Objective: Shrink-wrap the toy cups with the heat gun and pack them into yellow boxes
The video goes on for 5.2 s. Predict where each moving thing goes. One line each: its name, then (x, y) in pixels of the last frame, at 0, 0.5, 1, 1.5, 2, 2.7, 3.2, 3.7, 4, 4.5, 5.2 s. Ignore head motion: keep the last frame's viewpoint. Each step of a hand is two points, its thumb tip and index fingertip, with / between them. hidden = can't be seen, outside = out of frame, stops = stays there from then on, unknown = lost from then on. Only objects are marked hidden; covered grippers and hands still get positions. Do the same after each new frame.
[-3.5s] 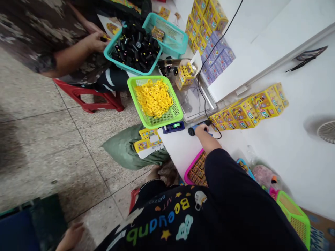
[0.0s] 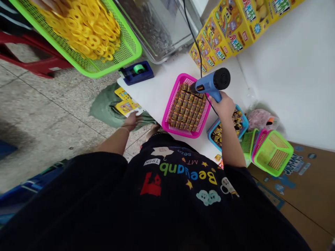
blue heat gun: (212, 83) (200, 87) (219, 97) (218, 102) (201, 93) (206, 108) (212, 118) (197, 112) (190, 111) (197, 123) (213, 147)
left hand: (143, 113)/(144, 117) (138, 130)/(135, 129) (160, 119)/(162, 118) (162, 122)/(162, 118) (159, 121)/(161, 118) (159, 120)/(161, 117) (159, 122)/(161, 119) (157, 123)/(159, 120) (155, 123)/(156, 119) (153, 122)/(154, 119) (174, 118)/(174, 118)
right hand: (210, 97)/(218, 93) (203, 101)/(209, 97) (220, 110)/(226, 105) (218, 114)/(225, 110) (201, 107)/(208, 103) (208, 120)/(214, 115) (213, 129)/(219, 124) (198, 123)/(205, 119) (192, 124)/(198, 119) (201, 134)/(206, 129) (225, 148)/(221, 142)

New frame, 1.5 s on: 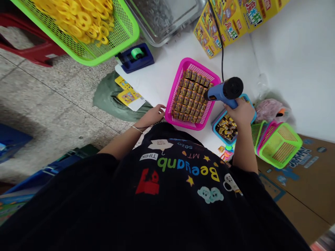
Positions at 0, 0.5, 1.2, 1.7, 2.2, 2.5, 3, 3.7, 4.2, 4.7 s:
blue heat gun: (225, 91) (207, 82) (212, 98) (217, 110) (202, 102) (194, 102) (202, 115) (217, 140) (205, 146) (197, 143)
left hand: (165, 113)/(165, 109) (162, 112)/(164, 109) (162, 112)/(164, 108) (162, 113)/(164, 110) (160, 114)/(162, 111) (158, 114)/(159, 110) (155, 113)/(157, 110) (177, 109)/(177, 109) (162, 113)/(164, 111) (160, 108)/(163, 108)
right hand: (225, 105)/(233, 100) (207, 98)/(215, 92) (214, 111)/(221, 106) (219, 121)/(225, 116) (203, 115)/(210, 111) (196, 116)/(203, 110) (206, 126)/(211, 121) (230, 141)/(226, 135) (214, 150)/(211, 150) (204, 151)/(201, 149)

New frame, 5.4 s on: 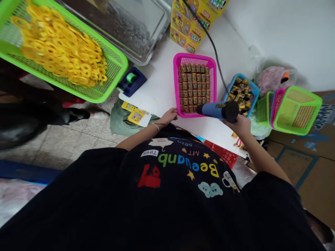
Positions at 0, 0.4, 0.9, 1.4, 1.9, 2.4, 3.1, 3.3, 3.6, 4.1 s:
blue heat gun: (219, 111) (218, 99) (203, 99) (203, 101) (225, 101) (205, 105) (222, 105) (217, 107) (214, 108) (231, 104)
batch of small yellow and brown toy cups: (194, 88) (194, 88) (194, 88) (194, 88) (190, 90) stops
left hand: (177, 115)/(179, 111) (178, 113)/(180, 108) (173, 127)/(175, 123) (139, 104)/(142, 99) (191, 119)/(190, 117) (156, 112)/(157, 108) (194, 120)/(194, 116) (184, 123)/(185, 120) (162, 108)/(157, 101) (203, 117)/(203, 113)
right hand: (223, 120)/(228, 118) (216, 110)/(224, 109) (204, 110)/(211, 107) (205, 112)/(212, 108) (224, 112)/(231, 112) (207, 115)/(213, 113) (221, 115)/(227, 116) (218, 116)/(224, 116) (216, 117)/(222, 115) (228, 114)/(234, 114)

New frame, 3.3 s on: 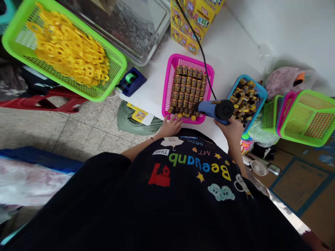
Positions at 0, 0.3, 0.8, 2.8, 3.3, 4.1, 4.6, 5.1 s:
blue heat gun: (216, 110) (213, 111) (230, 107) (218, 108) (197, 101) (217, 106) (212, 104) (229, 110)
left hand: (181, 125)/(183, 122) (157, 110)/(152, 102) (202, 119)/(203, 116) (182, 112)/(181, 109) (142, 106)/(149, 108) (183, 124)/(182, 123) (148, 94)/(150, 91) (188, 115)/(188, 107)
right hand: (215, 120)/(223, 120) (213, 121)/(221, 119) (227, 119)/(234, 119) (218, 119)/(226, 117) (197, 113)/(204, 110) (212, 117)/(219, 118) (212, 115)/(219, 115) (226, 120)/(233, 122)

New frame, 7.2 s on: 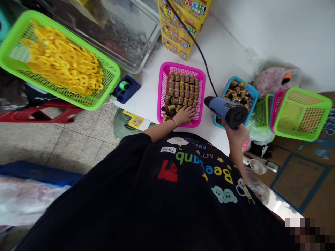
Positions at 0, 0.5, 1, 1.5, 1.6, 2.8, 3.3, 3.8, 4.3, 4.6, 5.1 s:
blue heat gun: (227, 112) (212, 114) (220, 113) (201, 103) (193, 102) (203, 105) (221, 107) (223, 109) (216, 106) (222, 106) (202, 96)
left hand: (193, 117)/(198, 112) (155, 113)/(153, 106) (176, 100)/(176, 94) (152, 115)/(156, 110) (131, 109)/(134, 103) (145, 108)/(137, 100) (170, 102)/(169, 97) (171, 109)/(172, 108) (153, 101)/(156, 103) (182, 101)/(182, 94) (164, 118)/(166, 112)
right hand: (224, 122)/(229, 125) (213, 124)/(218, 124) (219, 122)/(226, 122) (200, 115)/(206, 113) (195, 112)/(201, 111) (203, 114)/(210, 113) (219, 117)/(226, 118) (220, 119)/(227, 121) (214, 116)/(221, 116) (219, 118)/(227, 117) (200, 108)/(206, 107)

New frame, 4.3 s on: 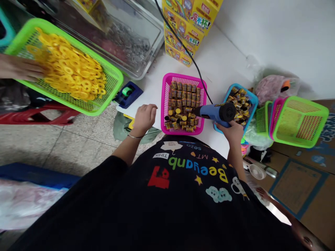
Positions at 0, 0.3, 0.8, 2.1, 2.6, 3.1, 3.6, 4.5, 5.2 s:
blue heat gun: (218, 114) (224, 114) (204, 103) (223, 110) (218, 112) (211, 109) (231, 111) (227, 107) (202, 96)
left hand: (156, 108)/(158, 110) (184, 107)/(184, 100) (166, 124)/(168, 118) (185, 106)/(188, 102) (167, 113)/(167, 106) (146, 100)/(140, 93) (198, 111)/(200, 109) (189, 97)/(190, 90) (153, 108)/(153, 105)
right hand: (216, 124)/(222, 123) (221, 125)/(228, 124) (202, 116)/(208, 114) (219, 121)/(226, 122) (213, 123)/(219, 123) (209, 119)/(216, 119) (226, 122)/(232, 124) (224, 117)/(232, 118) (200, 107)/(207, 105)

